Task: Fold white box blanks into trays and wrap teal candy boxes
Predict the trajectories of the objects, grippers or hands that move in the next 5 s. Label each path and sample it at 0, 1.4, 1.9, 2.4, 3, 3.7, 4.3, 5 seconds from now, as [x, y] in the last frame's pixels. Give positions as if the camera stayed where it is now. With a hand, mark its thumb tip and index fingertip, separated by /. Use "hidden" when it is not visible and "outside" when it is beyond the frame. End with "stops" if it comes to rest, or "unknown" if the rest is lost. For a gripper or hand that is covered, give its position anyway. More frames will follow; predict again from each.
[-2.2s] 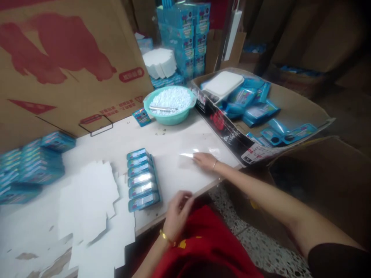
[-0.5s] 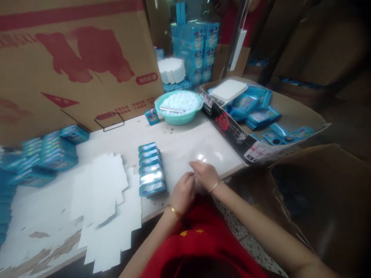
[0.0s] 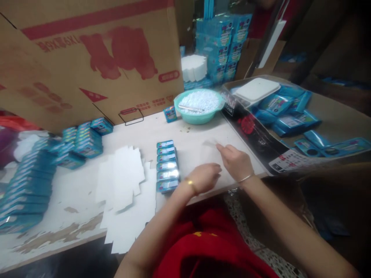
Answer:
clear plastic sleeve: [211, 154] [208, 164] [214, 161] [214, 154] [213, 152] [211, 150] [202, 149] [194, 161]
tray of six teal candy boxes: [168, 166] [155, 211] [176, 208] [188, 194] [186, 194] [187, 192] [183, 191] [181, 192]
left hand: [215, 173]/[218, 172] [150, 189]/[156, 188] [179, 189]/[185, 183] [190, 177]/[194, 175] [192, 159]/[192, 161] [192, 156]/[185, 162] [182, 159]/[175, 166] [174, 177]/[169, 182]
right hand: [222, 152]/[215, 146] [199, 183]/[194, 183] [204, 176]/[200, 173] [214, 169]/[207, 164] [216, 171]/[215, 175] [216, 170]/[216, 172] [206, 166]/[205, 170] [199, 189]/[200, 194]

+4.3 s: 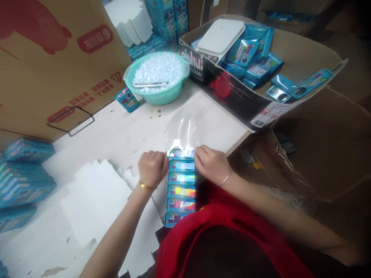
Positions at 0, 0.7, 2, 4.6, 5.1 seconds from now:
clear plastic sleeve: [184, 135] [180, 149] [161, 168] outside outside
tray of six teal candy boxes: [181, 190] [179, 187] [161, 168] outside outside
left hand: [166, 156]/[161, 166] [165, 178]/[162, 186] [180, 200]/[173, 206] outside unknown
right hand: [197, 153]/[196, 157] [196, 177]/[199, 181] [188, 187]/[177, 176] outside outside

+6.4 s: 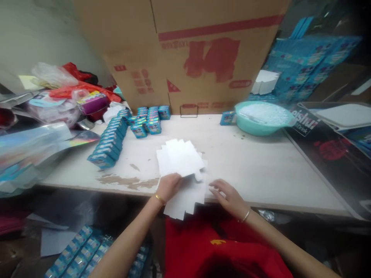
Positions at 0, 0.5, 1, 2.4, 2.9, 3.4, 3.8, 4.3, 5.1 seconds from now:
white and teal box blank: [180, 159] [186, 156] [216, 156] [230, 172] [232, 168] [229, 163] [227, 163] [226, 157] [234, 165]
left hand: [182, 181]/[181, 184] [172, 169]/[172, 171] [208, 180]/[213, 180] [220, 191]/[219, 193] [231, 203]/[224, 196] [227, 187]/[226, 180] [226, 190]/[226, 189] [233, 190]/[231, 191] [233, 185]/[233, 176]
right hand: [213, 190]/[209, 188] [216, 179]/[221, 161] [237, 179]/[241, 162] [247, 195]/[239, 195] [244, 204]/[233, 195] [240, 196]/[237, 187] [234, 196]/[227, 187] [241, 184]/[243, 173] [255, 172]/[246, 164]

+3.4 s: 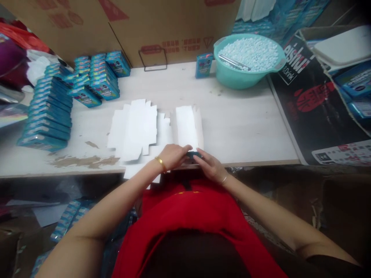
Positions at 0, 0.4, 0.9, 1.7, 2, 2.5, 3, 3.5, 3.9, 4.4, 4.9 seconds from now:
white and teal box blank: [188, 131] [187, 131] [185, 123] [198, 131] [202, 130] [199, 129] [199, 131] [198, 130] [208, 136] [209, 137] [206, 136]
left hand: [189, 156]/[190, 149] [186, 160]/[188, 158] [193, 159]/[194, 159] [193, 155]/[196, 145] [199, 138]/[196, 139] [192, 145]/[194, 139] [192, 146]/[189, 146] [198, 148]/[196, 148] [210, 143]/[212, 141] [199, 164]/[205, 155] [204, 167]/[206, 151]
right hand: [201, 163]/[195, 157] [197, 163]/[190, 155] [200, 153]/[206, 139] [221, 136]/[214, 128] [223, 127]/[224, 115] [207, 146]/[205, 141] [207, 144]/[203, 131] [211, 142]/[205, 132] [223, 153]/[219, 138] [208, 164]/[208, 160] [208, 158]/[209, 159]

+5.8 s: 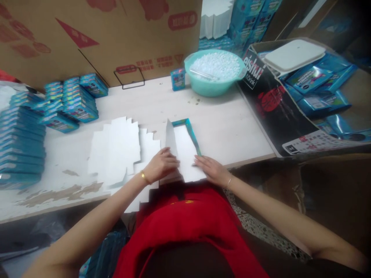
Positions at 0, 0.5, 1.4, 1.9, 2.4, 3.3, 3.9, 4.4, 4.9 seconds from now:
white and teal box blank: [184, 150] [184, 144] [182, 144] [180, 137] [176, 134] [183, 161] [184, 161] [186, 168] [181, 176]
left hand: [177, 168]/[180, 168] [180, 163]/[185, 159] unknown
right hand: [205, 171]/[194, 161] [197, 164]/[190, 159] [186, 165]/[185, 159] [183, 164]/[187, 152] [192, 154]/[196, 141] [205, 155]/[201, 143] [202, 150]/[200, 136] [206, 149]/[202, 152] [195, 150]/[196, 154]

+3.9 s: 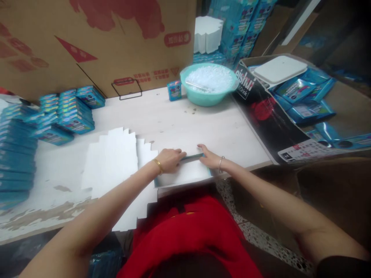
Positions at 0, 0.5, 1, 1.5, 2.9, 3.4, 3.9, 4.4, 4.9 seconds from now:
white and teal box blank: [183, 171] [186, 179] [181, 188] [175, 187] [179, 159] [174, 161] stops
left hand: [178, 163]/[182, 158] [180, 164]/[183, 160] [187, 153]/[186, 153] [178, 155]/[175, 156] [189, 169]/[187, 160] [183, 170]/[182, 161] [172, 173]/[173, 165] [172, 169]/[169, 170] [172, 170]/[170, 172]
right hand: [201, 159]/[198, 146] [205, 159]/[201, 161] [194, 160]/[196, 165] [190, 157]/[185, 150] [197, 148]/[196, 149] [193, 164]/[198, 145] [191, 166]/[190, 168] [188, 166]/[189, 163] [186, 166]/[189, 164]

